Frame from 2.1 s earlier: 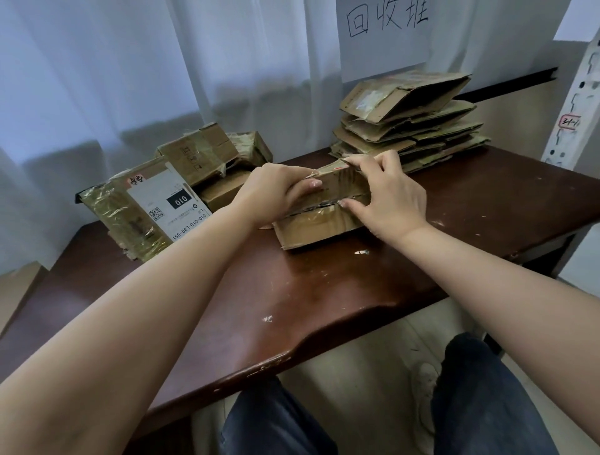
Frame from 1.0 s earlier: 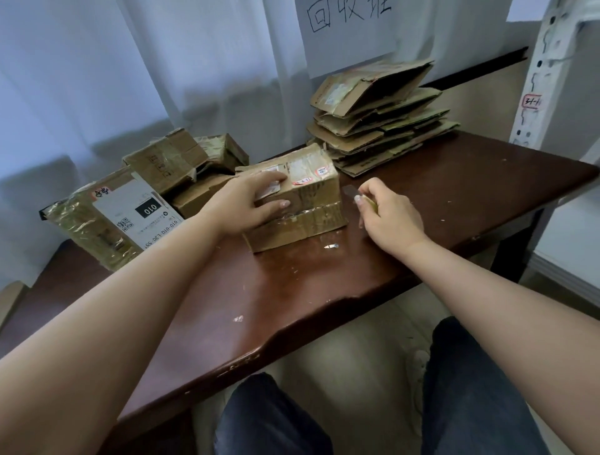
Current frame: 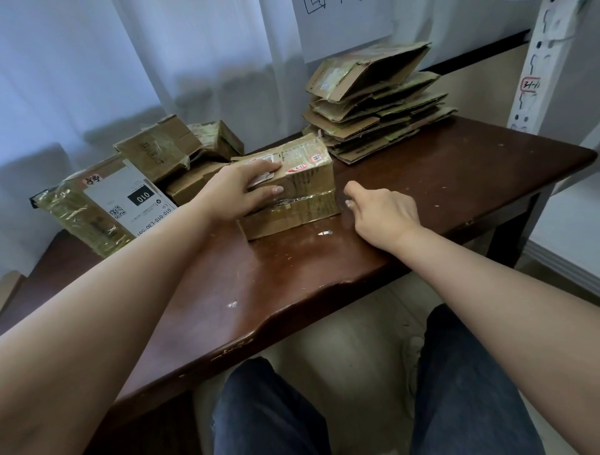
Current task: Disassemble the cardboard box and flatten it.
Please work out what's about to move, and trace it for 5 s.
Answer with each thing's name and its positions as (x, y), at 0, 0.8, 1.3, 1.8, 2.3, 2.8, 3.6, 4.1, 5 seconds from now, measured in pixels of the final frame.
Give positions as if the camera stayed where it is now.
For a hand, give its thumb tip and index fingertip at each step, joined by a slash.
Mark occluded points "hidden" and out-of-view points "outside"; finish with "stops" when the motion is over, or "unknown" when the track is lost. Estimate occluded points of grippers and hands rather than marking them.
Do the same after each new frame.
cardboard box with 060 label and red stickers: (289, 186) (288, 184) (302, 182) (302, 187) (300, 186) (300, 187) (296, 190) (292, 191) (289, 179)
yellow utility knife: (347, 194) (368, 186) (361, 203) (351, 198) (350, 201) (348, 215) (339, 185) (322, 201) (320, 173)
left hand: (281, 189)/(279, 164) (263, 199)/(274, 170) (311, 180)/(309, 155) (316, 179)/(310, 162) (315, 182)/(313, 164) (313, 184)/(302, 177) (268, 210)/(265, 179) (278, 202)/(279, 167) (274, 178)/(267, 129)
right hand: (353, 195)/(347, 192) (371, 192)/(373, 180) (360, 203)/(360, 197) (351, 201)/(351, 192) (354, 206)/(350, 193) (358, 222)/(353, 213) (325, 195)/(323, 154) (330, 217)/(320, 169) (325, 197)/(322, 131)

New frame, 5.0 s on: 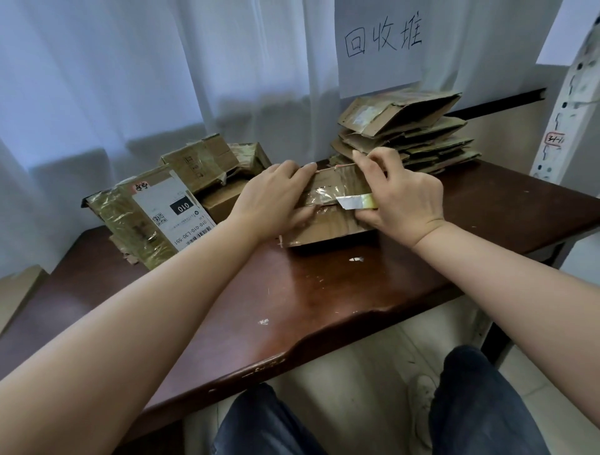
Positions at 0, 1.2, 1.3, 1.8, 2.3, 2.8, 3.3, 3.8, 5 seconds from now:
cardboard box with 060 label and red stickers: (328, 205) (333, 208) (331, 208) (335, 210) (332, 206) (339, 216) (330, 209) (338, 217) (344, 223)
yellow utility knife: (358, 202) (362, 224) (355, 232) (353, 243) (353, 221) (414, 208) (370, 193) (395, 197) (436, 183)
left hand: (315, 202)/(314, 156) (310, 181)/(326, 165) (311, 185)/(325, 167) (311, 231)/(316, 182) (314, 209)/(319, 185) (319, 207)/(319, 184) (311, 207)/(318, 181) (316, 227)/(316, 177) (289, 239)/(310, 215)
right hand: (360, 225)/(364, 164) (363, 225)/(349, 214) (361, 231)/(337, 216) (355, 238)/(345, 241) (367, 224)/(356, 224) (411, 223)/(388, 220) (343, 208)/(384, 177) (384, 199)/(398, 180) (405, 199)/(397, 197)

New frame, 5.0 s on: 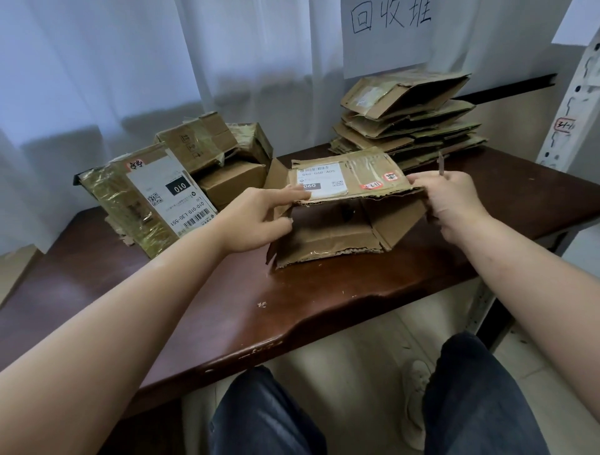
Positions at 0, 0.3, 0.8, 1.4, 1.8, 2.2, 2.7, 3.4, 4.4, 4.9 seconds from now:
cardboard box with 060 label and red stickers: (345, 206) (352, 219) (353, 222) (344, 228) (347, 218) (345, 216) (347, 216) (345, 206) (393, 34) (398, 79)
yellow utility knife: (442, 167) (437, 173) (398, 195) (363, 215) (365, 179) (363, 196) (361, 198) (396, 182) (459, 16) (428, 65)
left hand: (288, 222)/(310, 197) (305, 176)/(316, 203) (340, 214)/(325, 186) (356, 230)/(331, 198) (359, 205)/(328, 174) (366, 217)/(343, 185) (365, 215)/(342, 191) (323, 199)/(276, 190) (375, 55)/(334, 28) (395, 80)/(358, 73)
right hand: (409, 183)/(401, 181) (415, 184)/(410, 198) (390, 172)/(381, 158) (364, 216)/(350, 198) (367, 179)/(354, 164) (365, 197)/(356, 183) (367, 200)/(358, 189) (378, 183)/(416, 177) (445, 9)/(481, 1) (423, 63)/(427, 65)

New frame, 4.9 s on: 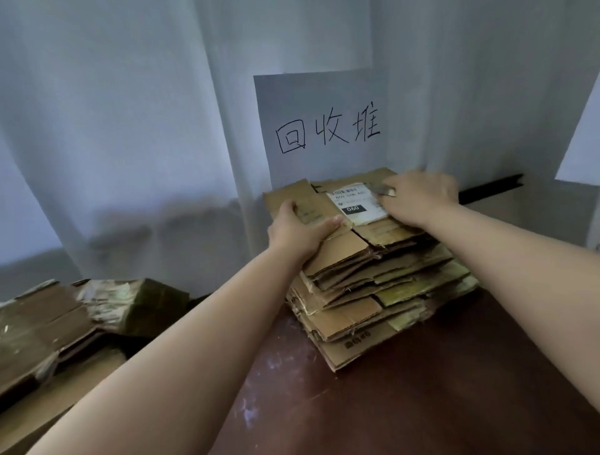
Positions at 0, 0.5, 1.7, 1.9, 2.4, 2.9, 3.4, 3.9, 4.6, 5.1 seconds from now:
cardboard box with 060 label and red stickers: (345, 216) (358, 254) (358, 268) (360, 267) (358, 245) (354, 227) (357, 216) stops
yellow utility knife: (384, 190) (379, 237) (382, 249) (386, 254) (387, 243) (383, 227) (190, 298) outside outside (335, 393)
taped cardboard box with 010 label: outside outside outside outside outside outside outside outside outside (227, 452)
left hand: (342, 215)/(295, 199) (363, 255)/(346, 226) (376, 279)/(357, 248) (379, 283)/(350, 248) (371, 259)/(341, 259) (348, 240)/(328, 223) (43, 381)/(54, 316) outside outside (222, 395)/(237, 320)
right hand: (377, 188)/(383, 187) (378, 238)/(367, 218) (384, 247)/(373, 236) (388, 254)/(378, 236) (393, 242)/(382, 240) (389, 227)/(380, 215) (167, 297)/(205, 286) outside outside (305, 381)/(320, 435)

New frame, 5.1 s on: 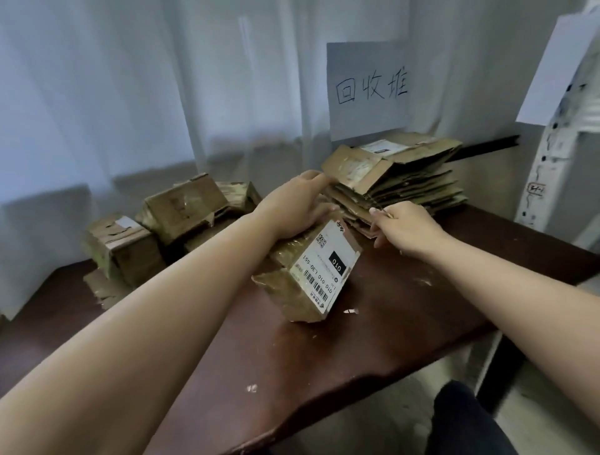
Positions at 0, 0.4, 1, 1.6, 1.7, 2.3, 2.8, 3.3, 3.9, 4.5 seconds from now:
yellow utility knife: (382, 213) (357, 225) (396, 228) (384, 254) (380, 256) (375, 260) (365, 263) (337, 283) (355, 293) (380, 252)
taped cardboard box with 010 label: (311, 267) (296, 258) (316, 256) (318, 256) (318, 257) (318, 258) (320, 256) (322, 254) (319, 256) (314, 255)
left hand: (335, 205)/(337, 179) (312, 233)/(295, 203) (331, 222)/(328, 203) (335, 232)/(336, 223) (335, 235)/(335, 224) (331, 239)/(333, 226) (336, 238)/(334, 225) (334, 236)/(332, 225) (336, 255)/(332, 228) (331, 255)/(329, 225)
right hand: (369, 206)/(373, 236) (343, 225)/(353, 243) (393, 232)/(398, 216) (387, 254)/(388, 273) (384, 258)/(383, 275) (375, 256)/(374, 275) (363, 263)/(360, 277) (336, 284)/(332, 298) (355, 292)/(362, 312) (378, 250)/(378, 254)

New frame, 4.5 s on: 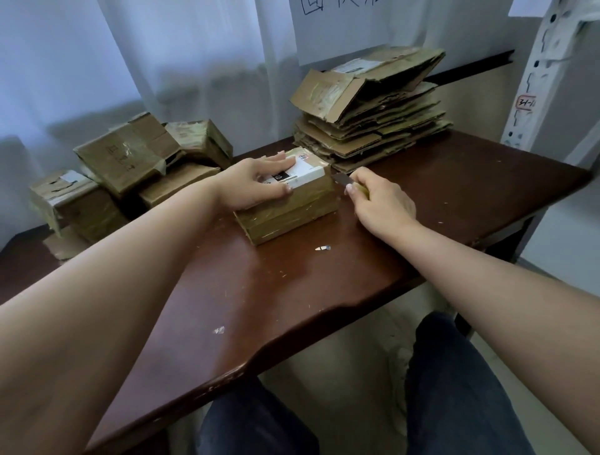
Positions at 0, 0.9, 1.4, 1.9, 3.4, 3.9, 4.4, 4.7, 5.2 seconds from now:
yellow utility knife: (352, 184) (348, 191) (348, 202) (372, 191) (338, 221) (371, 209) (362, 202) (378, 191) (348, 178)
taped cardboard box with 010 label: (286, 197) (287, 198) (287, 198) (279, 185) (289, 203) (284, 207) (304, 194) (306, 198) (299, 192)
left hand: (295, 189)/(296, 160) (291, 189)/(295, 161) (291, 189)/(294, 162) (301, 155)/(275, 153) (315, 186)/(315, 165) (303, 216)/(307, 176) (308, 241)/(290, 189) (303, 187)/(293, 192) (280, 167)/(279, 152)
right hand: (350, 182)/(350, 187) (352, 188)/(350, 187) (361, 198)/(354, 197) (375, 194)/(378, 188) (351, 231)/(351, 227) (373, 210)/(374, 205) (359, 202)/(365, 190) (374, 191)/(376, 185) (311, 183)/(355, 166)

